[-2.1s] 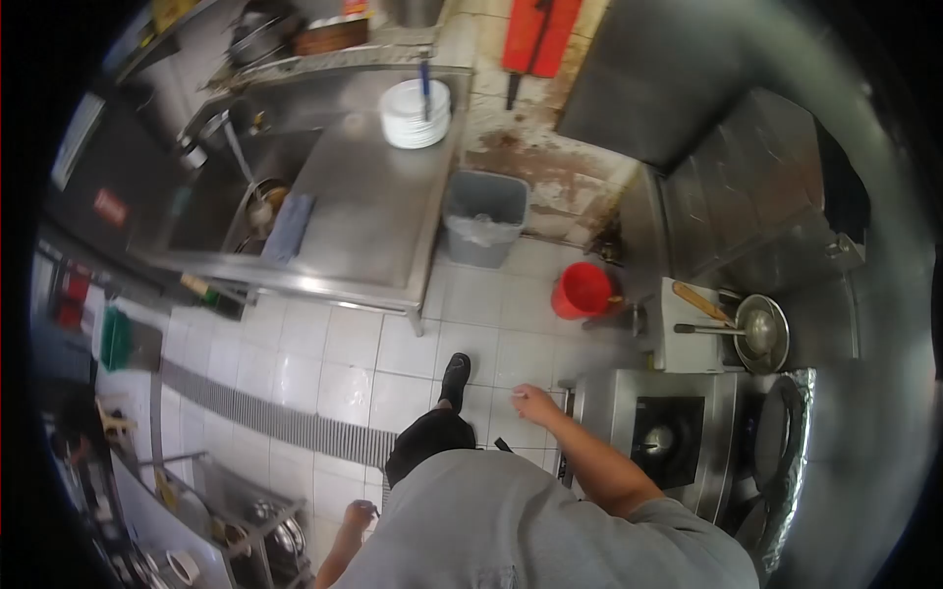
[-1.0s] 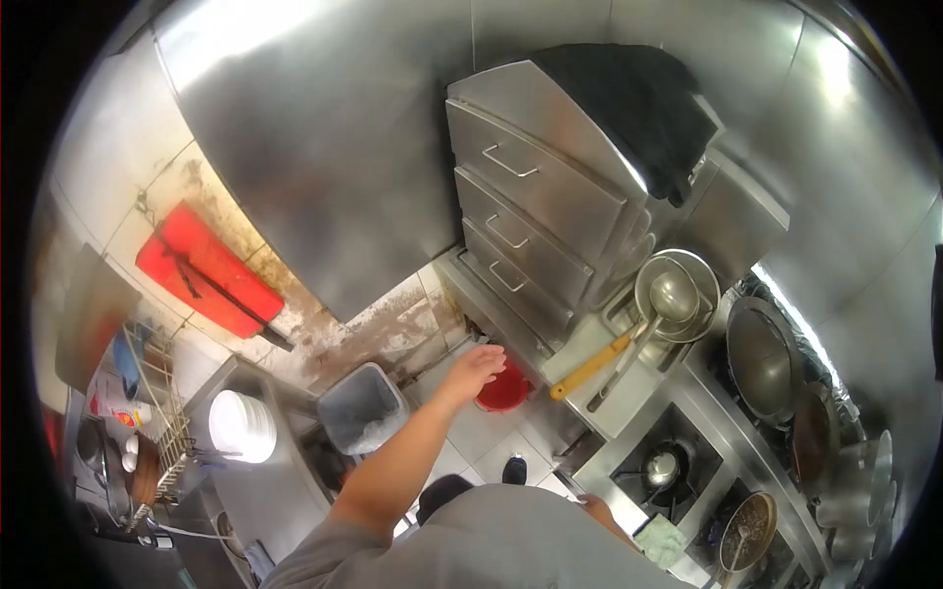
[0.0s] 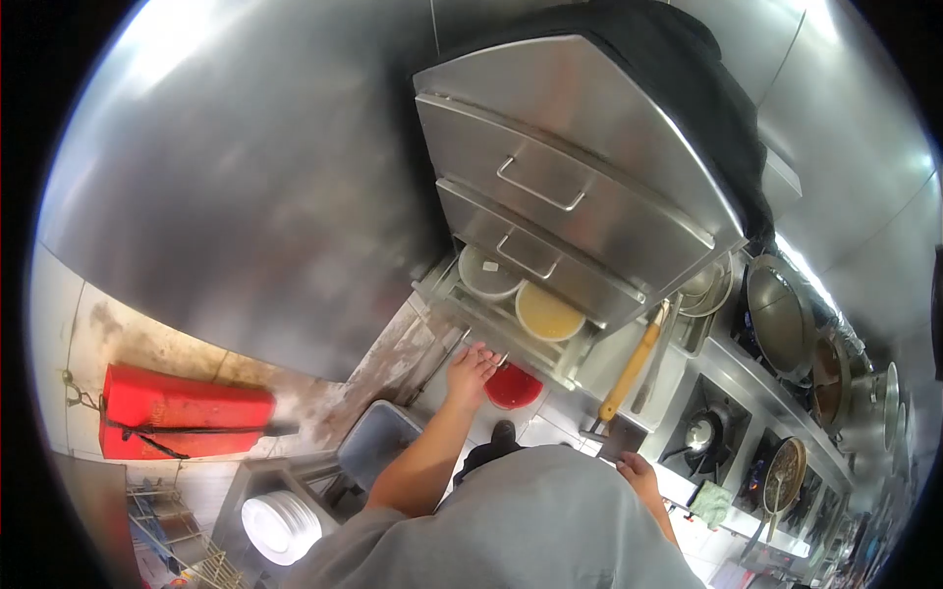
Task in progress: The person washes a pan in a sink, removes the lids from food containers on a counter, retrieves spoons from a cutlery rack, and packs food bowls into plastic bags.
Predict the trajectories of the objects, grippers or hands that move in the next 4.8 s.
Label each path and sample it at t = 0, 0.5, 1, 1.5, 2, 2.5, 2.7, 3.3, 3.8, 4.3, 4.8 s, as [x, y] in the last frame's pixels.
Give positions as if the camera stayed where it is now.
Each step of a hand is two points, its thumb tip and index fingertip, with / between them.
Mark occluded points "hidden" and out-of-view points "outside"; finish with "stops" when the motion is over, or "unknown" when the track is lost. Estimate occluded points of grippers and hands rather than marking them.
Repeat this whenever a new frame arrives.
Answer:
steel steamer drawer: [488, 336] [481, 386] stops
clear lidded plastic container: [488, 271] [488, 271] [453, 320] [454, 320] [472, 318] [675, 460] [703, 503] outside outside outside outside
left hand: [474, 343]/[482, 341] [434, 395]/[445, 392] [418, 309]/[410, 300] [425, 304]/[423, 306] [438, 297]/[434, 299] [696, 443]/[691, 443] [732, 501]/[729, 500] outside outside outside outside
right hand: [620, 462]/[623, 453] [593, 455]/[592, 454] [588, 444]/[585, 437] [596, 447]/[596, 437] [582, 431]/[581, 415] [676, 542]/[672, 530] [695, 584]/[696, 573] outside outside outside outside

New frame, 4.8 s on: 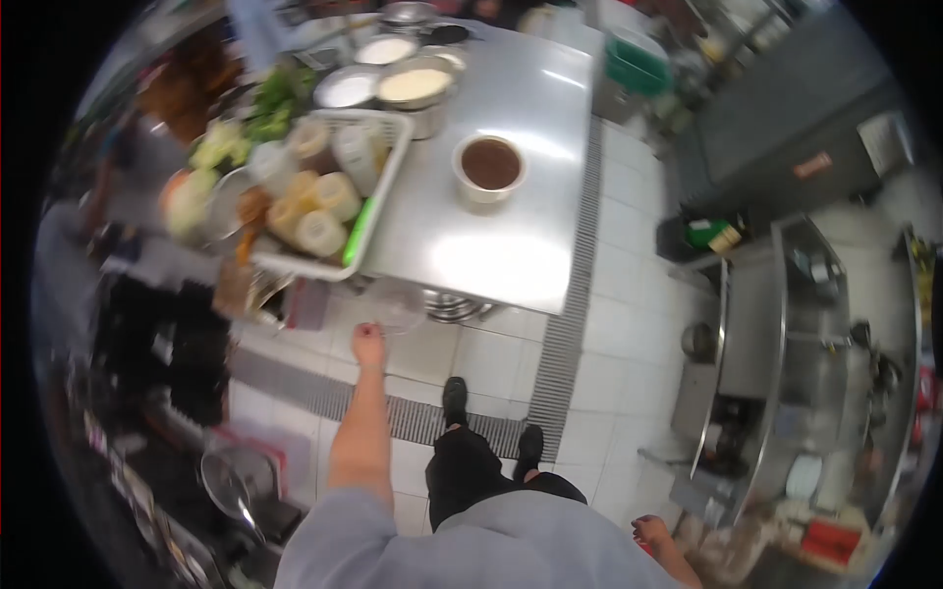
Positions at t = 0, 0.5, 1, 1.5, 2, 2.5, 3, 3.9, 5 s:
yellow food bowl: outside outside outside outside outside outside outside outside [786, 492]
left hand: [372, 319]/[372, 323] [379, 275]/[384, 270] [459, 366]/[452, 365] [531, 375]/[528, 371] [658, 391]/[658, 390] [757, 562]/[755, 561] outside [768, 588]/[767, 587] [780, 442]/[781, 435]
right hand: [632, 518]/[632, 519] [577, 583]/[577, 583] [575, 578]/[569, 577] outside/[555, 587] [570, 575]/[561, 573] outside outside outside [761, 529]/[760, 525]

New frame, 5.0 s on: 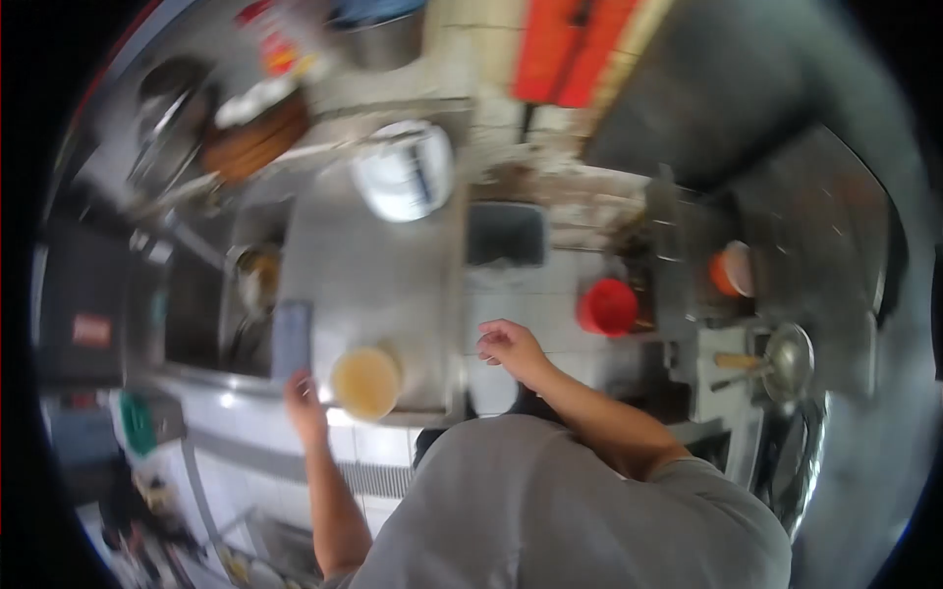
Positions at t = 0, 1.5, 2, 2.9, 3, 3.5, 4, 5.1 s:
steel steamer drawer: [678, 258] [678, 258] [678, 258] [678, 258] [678, 258] [682, 243] [731, 243] hidden
orange food bowl: [732, 269] [722, 249] [538, 231] [386, 313] stops
left hand: [310, 379]/[303, 370] [719, 216]/[717, 214] [500, 217]/[500, 220] [352, 324]/[348, 316] [362, 328]/[353, 314] [331, 372]/[305, 367] [389, 507]/[373, 511] [323, 546]/[314, 542]
right hand: [485, 339]/[480, 330] [749, 273]/[746, 274] [589, 229]/[583, 229] [526, 254]/[520, 254] [592, 236]/[579, 237] [660, 230]/[638, 219] [705, 235]/[711, 249] [353, 430]/[326, 418]

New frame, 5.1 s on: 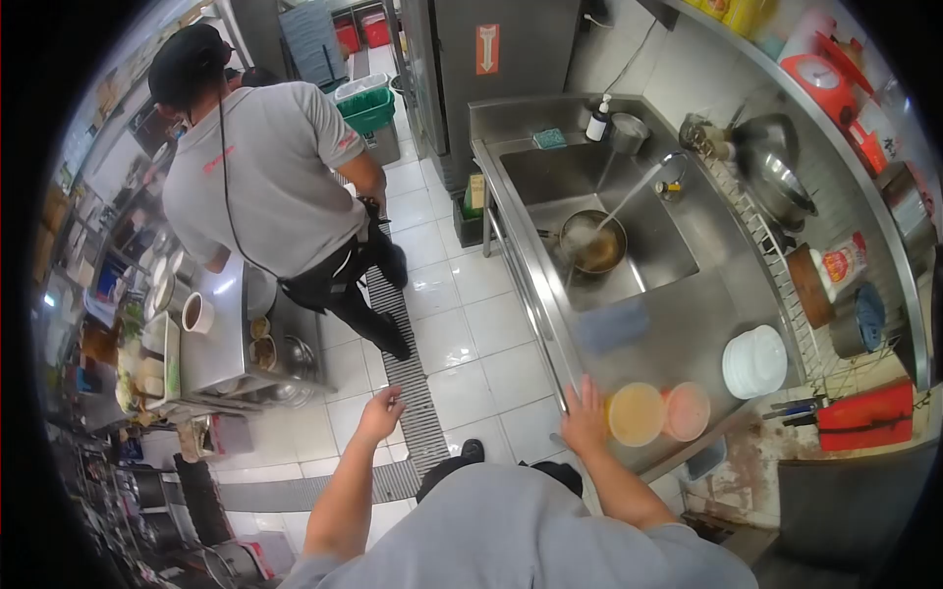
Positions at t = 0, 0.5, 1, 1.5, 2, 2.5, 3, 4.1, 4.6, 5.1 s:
steel ladle with wooden grip: [572, 269] [572, 269] [572, 269] [569, 279] [583, 237] [607, 179] [604, 218] [603, 214] [589, 216] [677, 270]
green and blue sponge: [548, 138] [548, 138] [548, 138] [548, 138] [566, 147] [626, 193] [607, 213] [592, 183] [583, 234] [523, 226]
left hand: [403, 402]/[397, 387] [506, 320]/[511, 307] [462, 260]/[461, 252] [551, 146]/[556, 129] [564, 147]/[569, 138] [622, 198]/[642, 188] [609, 210]/[612, 210] [609, 178]/[615, 189] [598, 232]/[595, 235] [520, 216]/[522, 220]
right hand: [569, 411]/[574, 383] [572, 406]/[577, 385] [561, 264]/[572, 258] [558, 304]/[568, 312] [556, 254]/[559, 261] [584, 187]/[585, 194] [572, 234]/[580, 242] [579, 243]/[595, 245] [568, 229]/[572, 244] [638, 288]/[648, 296]

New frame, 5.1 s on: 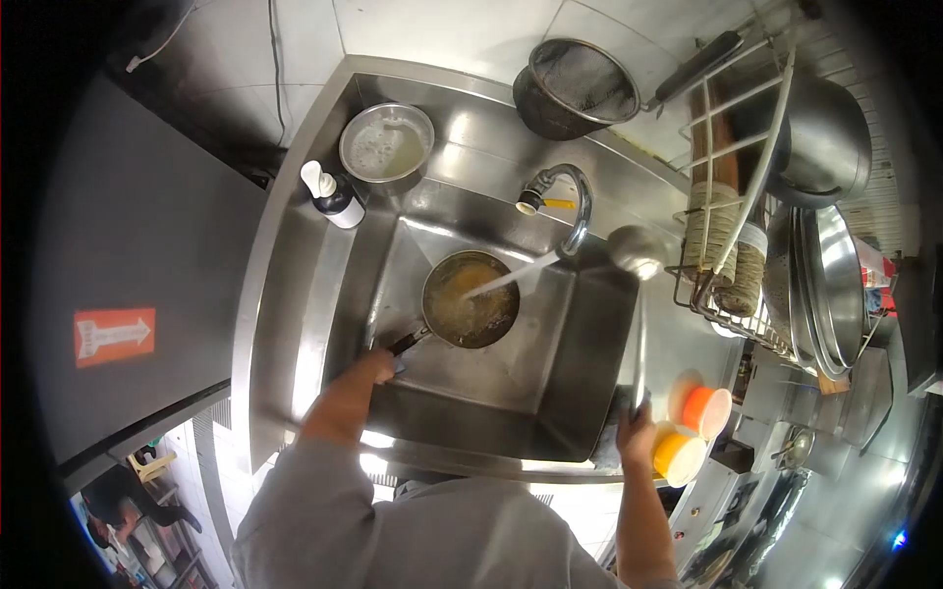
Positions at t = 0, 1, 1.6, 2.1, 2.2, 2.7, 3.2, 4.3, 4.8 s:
black-handled frying pan: [470, 299] [492, 322] [459, 327] [460, 333] [459, 333] [459, 334] [453, 333] [449, 333] [459, 328]
steel ladle with wooden grip: [642, 327] [661, 320] stops
green and blue sponge: [396, 362] [464, 333] [456, 335] [471, 330] hidden hidden hidden [480, 304] [485, 313]
left hand: [387, 367]/[388, 360] [467, 351]/[456, 321] [448, 343]/[446, 337] [467, 334]/[466, 334] [464, 308]/[462, 306] [455, 319]/[452, 316] [446, 302]/[443, 301] [473, 313]/[472, 306] [484, 326]/[481, 323]
right hand: [626, 401]/[638, 394] [496, 403]/[505, 409] [495, 391]/[504, 410] [498, 390]/[508, 412] [496, 391]/[506, 410] [497, 394]/[509, 411] [490, 393]/[505, 410] [487, 391]/[501, 415] [496, 384]/[505, 406]

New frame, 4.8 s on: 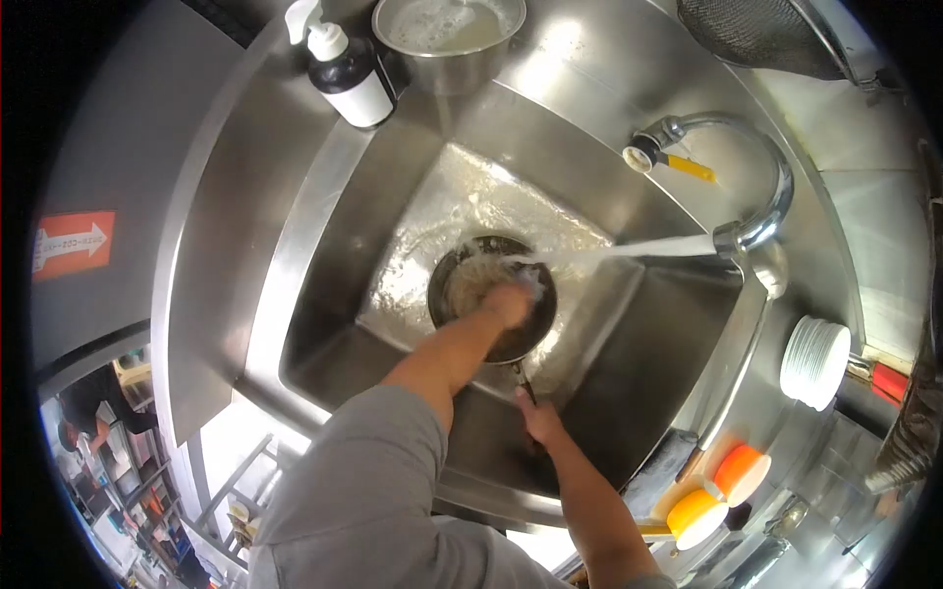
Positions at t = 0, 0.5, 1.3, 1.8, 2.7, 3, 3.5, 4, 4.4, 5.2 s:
black-handled frying pan: [491, 299] [475, 323] [648, 485] outside outside outside outside outside outside outside
steel ladle with wooden grip: [751, 353] [751, 353] [751, 353] [751, 353] outside outside outside outside outside outside
green and blue sponge: [528, 287] [336, 325] hidden hidden hidden hidden hidden hidden hidden hidden
left hand: [521, 302]/[519, 298] [325, 338]/[317, 331] [637, 256]/[664, 152] [709, 421]/[743, 375] outside/[644, 587] outside outside [587, 575]/[592, 571] [508, 586]/[509, 578] [545, 547]/[552, 536]
right hand: [519, 382]/[523, 411] [507, 414]/[517, 435] [599, 574]/[612, 569] outside outside outside outside outside outside outside

